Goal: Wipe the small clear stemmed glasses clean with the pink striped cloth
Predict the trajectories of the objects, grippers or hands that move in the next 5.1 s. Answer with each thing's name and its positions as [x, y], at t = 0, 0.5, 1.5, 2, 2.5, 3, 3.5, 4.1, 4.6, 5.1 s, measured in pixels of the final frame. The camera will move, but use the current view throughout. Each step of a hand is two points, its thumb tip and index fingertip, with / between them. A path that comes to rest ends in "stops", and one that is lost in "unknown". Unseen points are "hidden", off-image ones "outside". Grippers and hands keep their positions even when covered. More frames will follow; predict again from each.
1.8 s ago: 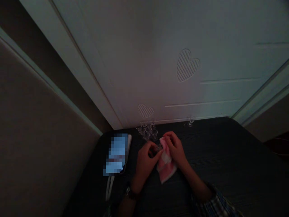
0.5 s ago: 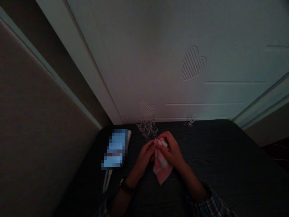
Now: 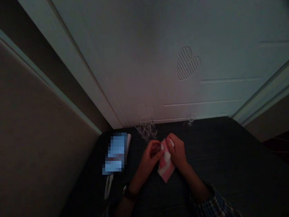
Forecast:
left hand: [163, 150]/[163, 145] [159, 148]/[162, 148] [165, 153]/[164, 150] [162, 151]/[160, 150] [164, 152]/[163, 150] [165, 151]/[165, 150] [164, 152]/[164, 152] stops
right hand: [164, 140]/[163, 138] [162, 142]/[162, 140] [162, 142]/[162, 141] [159, 144]/[160, 143] [163, 143]/[163, 142] stops

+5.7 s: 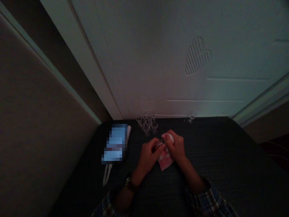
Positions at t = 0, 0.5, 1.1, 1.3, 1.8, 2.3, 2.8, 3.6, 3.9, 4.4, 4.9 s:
pink and white striped cloth: [166, 155] [166, 154] [166, 155] [166, 154] [166, 154] [165, 155] [165, 153] [165, 152] [165, 153] [165, 154] [161, 152]
small clear stemmed glass: [160, 143] [161, 143] [160, 143] [159, 143] [159, 142] [155, 141] [154, 138] [154, 137] [154, 138] [155, 138] [153, 139]
left hand: [164, 145]/[163, 145] [165, 146]/[164, 144] [163, 145]/[164, 145] [163, 145]/[163, 145] [162, 144]/[161, 142] [159, 141]/[159, 141] [154, 138]/[155, 135] [154, 137]/[156, 134] [158, 139]/[158, 135] [160, 140]/[160, 136] [157, 139]/[155, 134]
right hand: [163, 137]/[162, 136] [163, 137]/[163, 136] [162, 138]/[162, 138] [162, 138]/[162, 137] [162, 137]/[162, 136] [161, 137]/[161, 135] [163, 136]/[163, 133] [165, 135]/[166, 127] [165, 136]/[165, 129] [163, 137]/[163, 131] [161, 137]/[160, 133]

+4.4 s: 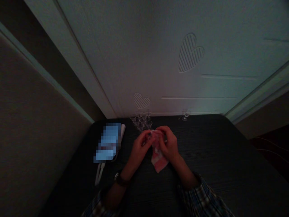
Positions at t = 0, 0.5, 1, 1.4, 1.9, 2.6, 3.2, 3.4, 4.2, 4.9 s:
pink and white striped cloth: [158, 152] [154, 150] [154, 151] [154, 151] [152, 151] [152, 149] [152, 147] [153, 148] [154, 149] [153, 151]
left hand: [154, 138]/[154, 134] [150, 137]/[150, 132] [151, 137]/[149, 133] [151, 137]/[149, 133] [149, 136]/[148, 132] [148, 135]/[147, 129] [148, 135]/[147, 129] [148, 135]/[146, 130] [150, 136]/[149, 132] [150, 136]/[149, 133]
right hand: [157, 135]/[157, 129] [155, 135]/[154, 130] [155, 136]/[155, 131] [155, 137]/[154, 133] [154, 137]/[153, 133] [152, 137]/[151, 133] [153, 135]/[152, 130] [154, 135]/[153, 131] stops

